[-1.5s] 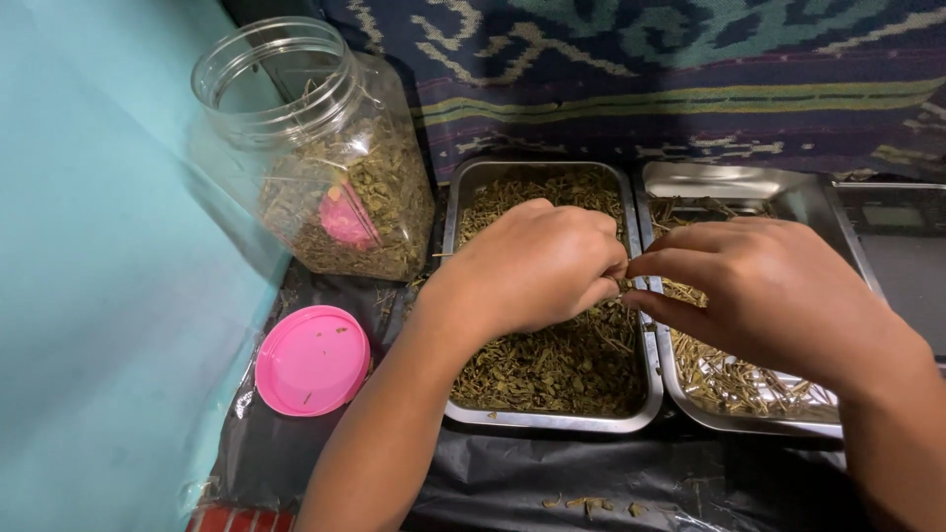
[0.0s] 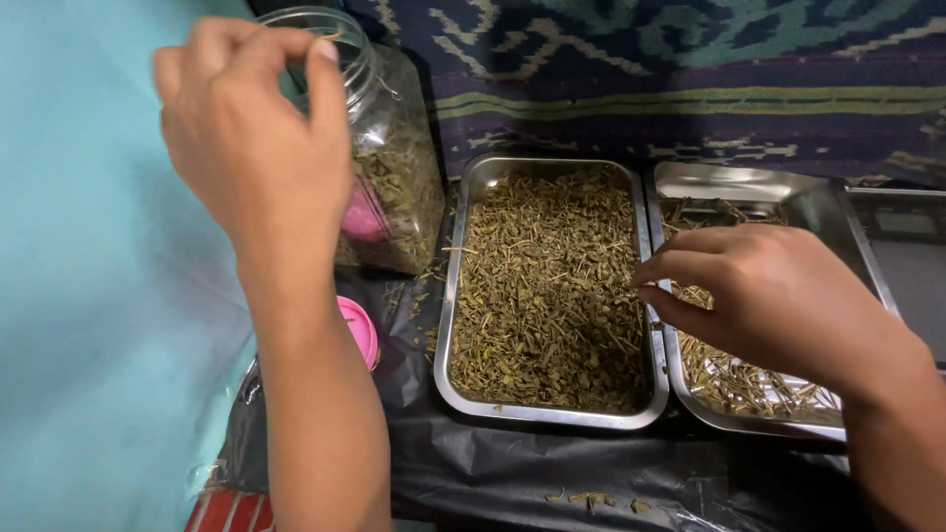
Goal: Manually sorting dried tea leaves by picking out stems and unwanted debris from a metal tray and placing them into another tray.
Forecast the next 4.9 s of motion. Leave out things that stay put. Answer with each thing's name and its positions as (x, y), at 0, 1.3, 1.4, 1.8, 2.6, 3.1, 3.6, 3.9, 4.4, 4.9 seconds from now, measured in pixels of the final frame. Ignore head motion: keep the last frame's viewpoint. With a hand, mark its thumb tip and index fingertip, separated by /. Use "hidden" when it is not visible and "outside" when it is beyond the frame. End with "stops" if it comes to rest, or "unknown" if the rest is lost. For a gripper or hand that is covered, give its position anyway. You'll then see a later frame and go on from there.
small pale tea stem: hidden hidden hidden hidden (574, 263) (450, 87) hidden hidden hidden hidden
left hand: (314, 48)/(315, 48) (543, 151)/(520, 100) (538, 265)/(538, 205) (541, 277)/(546, 273) (558, 247)/(567, 259) (442, 81)/(455, 73) (365, 51)/(370, 22) (537, 165)/(529, 145) (551, 204)/(547, 173) (545, 223)/(545, 177)
right hand: (647, 299)/(645, 287) (607, 348)/(568, 297) (617, 342)/(584, 292) (635, 331)/(601, 287) (620, 323)/(606, 276) (629, 325)/(615, 279) (623, 335)/(603, 286) (596, 360)/(574, 308) (568, 369)/(565, 342) (568, 378)/(548, 322)

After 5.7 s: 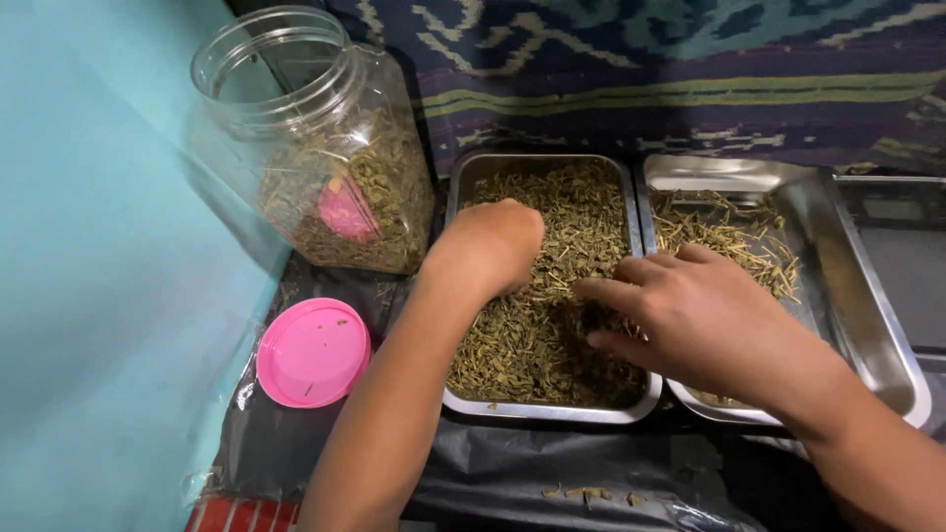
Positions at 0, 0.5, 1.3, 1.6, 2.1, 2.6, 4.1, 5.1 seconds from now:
dried green tea leaf sprig: hidden hidden hidden hidden (583, 287) (601, 261) (496, 151) hidden
left hand: (492, 258)/(509, 267) (479, 112)/(481, 110) (373, 39)/(366, 27) (543, 253)/(556, 197) (576, 308)/(574, 282) (581, 270)/(565, 266) (494, 159)/(478, 159) (488, 151)/(474, 122)
right hand: (590, 342)/(576, 286) (613, 289)/(620, 240) (616, 295)/(638, 320) (600, 342)/(597, 301) (584, 303)/(579, 281) (612, 297)/(585, 247) (610, 317)/(580, 273) (556, 358)/(571, 360)

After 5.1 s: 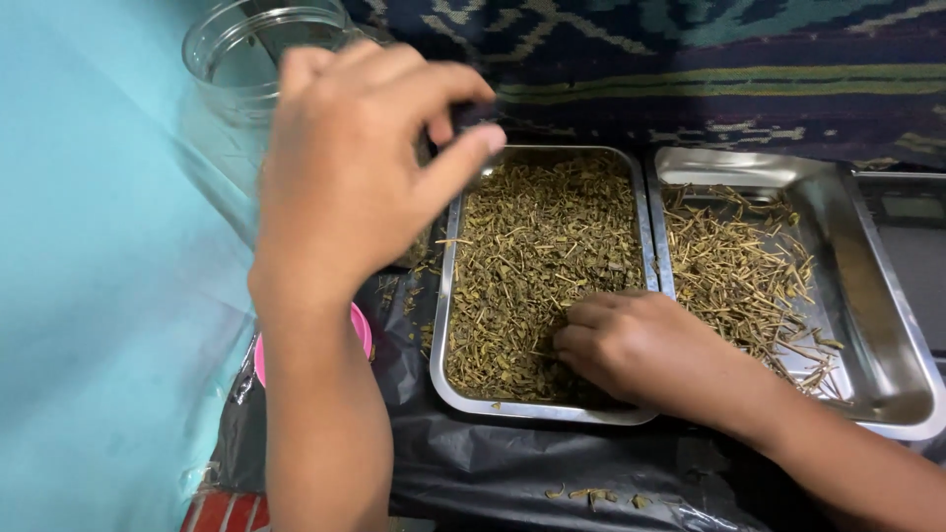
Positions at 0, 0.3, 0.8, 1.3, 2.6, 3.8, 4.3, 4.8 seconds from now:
small dark tea sprig: hidden (577, 302) (609, 266) (611, 270) (613, 257) hidden hidden hidden
left hand: (499, 136)/(485, 105) (553, 214)/(540, 200) (609, 273)/(591, 259) (602, 269)/(596, 256) (599, 242)/(584, 255) (542, 265)/(520, 249) (510, 238)/(530, 263) (527, 243)/(540, 258)
right hand: (562, 353)/(577, 356) (582, 315)/(571, 304) (620, 277)/(603, 276) (631, 273)/(607, 265) (621, 268)/(614, 263) (668, 286)/(679, 229) (618, 306)/(623, 269) (598, 335)/(600, 329)

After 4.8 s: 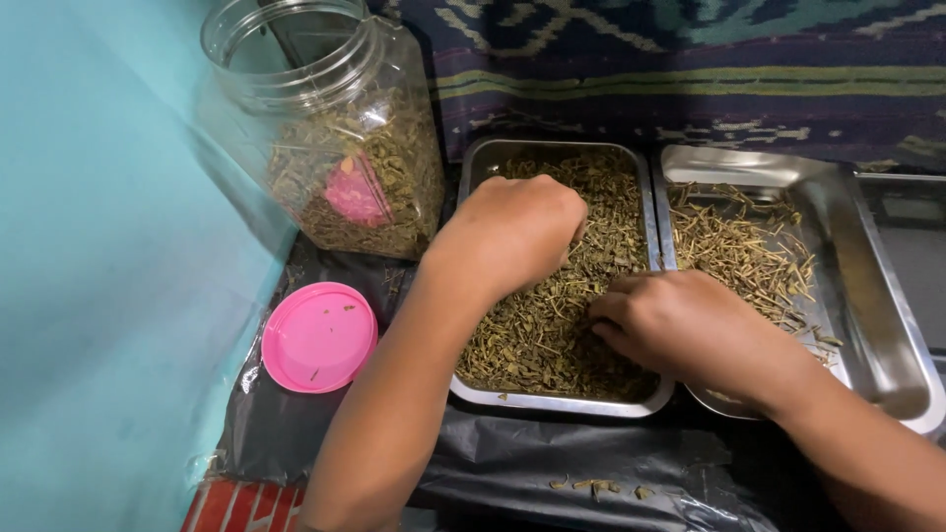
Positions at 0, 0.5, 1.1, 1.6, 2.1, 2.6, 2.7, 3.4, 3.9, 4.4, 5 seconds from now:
left hand: (534, 238)/(547, 252) (585, 258)/(592, 243) (531, 249)/(510, 226) (552, 270)/(536, 190) (555, 252)/(541, 189) (541, 215)/(535, 186) (529, 205)/(523, 192) (572, 176)/(565, 172) (580, 218)/(565, 213) (602, 219)/(596, 230) (581, 228)/(589, 170)
right hand: (602, 330)/(604, 324) (625, 288)/(618, 276) (606, 321)/(598, 289) (636, 303)/(638, 264) (663, 292)/(664, 243) (681, 278)/(687, 230) (685, 278)/(687, 230) (702, 275)/(699, 228) (710, 282)/(709, 232) (685, 287)/(683, 240) (679, 293)/(674, 244)

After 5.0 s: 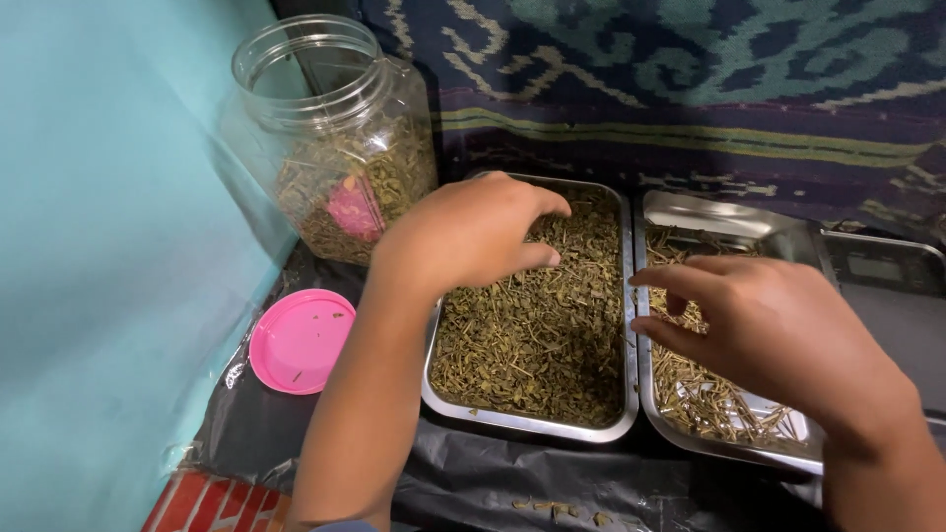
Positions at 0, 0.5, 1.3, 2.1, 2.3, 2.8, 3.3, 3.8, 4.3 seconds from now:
left hand: (555, 262)/(568, 210) (564, 277)/(574, 207) (574, 281)/(580, 213) (577, 281)/(584, 214) (575, 280)/(586, 214) (560, 273)/(532, 265) (522, 283)/(508, 249) (507, 247)/(509, 253) (520, 186)/(519, 185)
right hand: (643, 330)/(643, 284) (593, 408)/(562, 356) (569, 362)/(560, 349) (588, 354)/(578, 317) (589, 357)/(580, 315) (588, 368)/(575, 333) (605, 365)/(594, 310) stops

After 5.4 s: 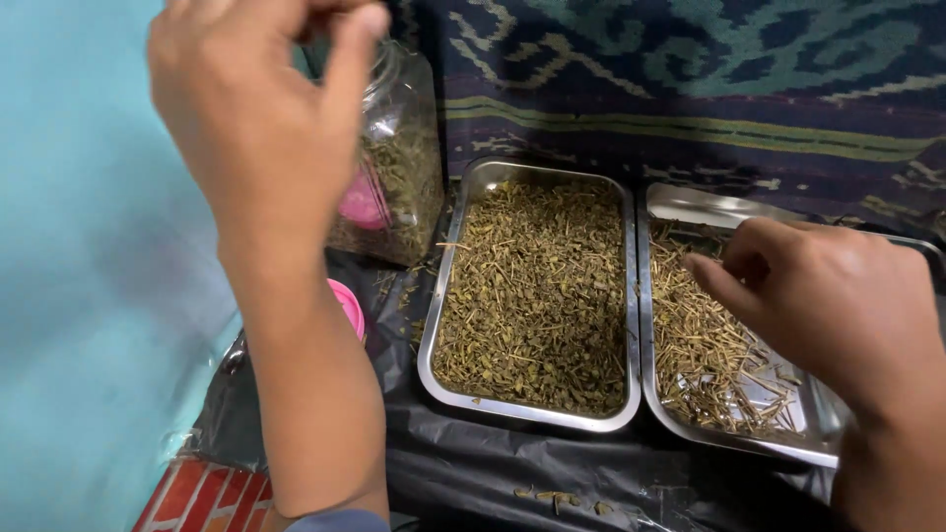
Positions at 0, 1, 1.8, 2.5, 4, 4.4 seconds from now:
left hand: (374, 12)/(340, 45) (497, 171)/(502, 134) (512, 208)/(514, 147) (516, 213)/(520, 146) (540, 233)/(546, 169) (573, 265)/(565, 207)
right hand: (693, 267)/(743, 288) (585, 380)/(606, 379) (571, 356)/(547, 307) (582, 343)/(575, 275) (576, 347)/(576, 335) (590, 313)/(589, 291)

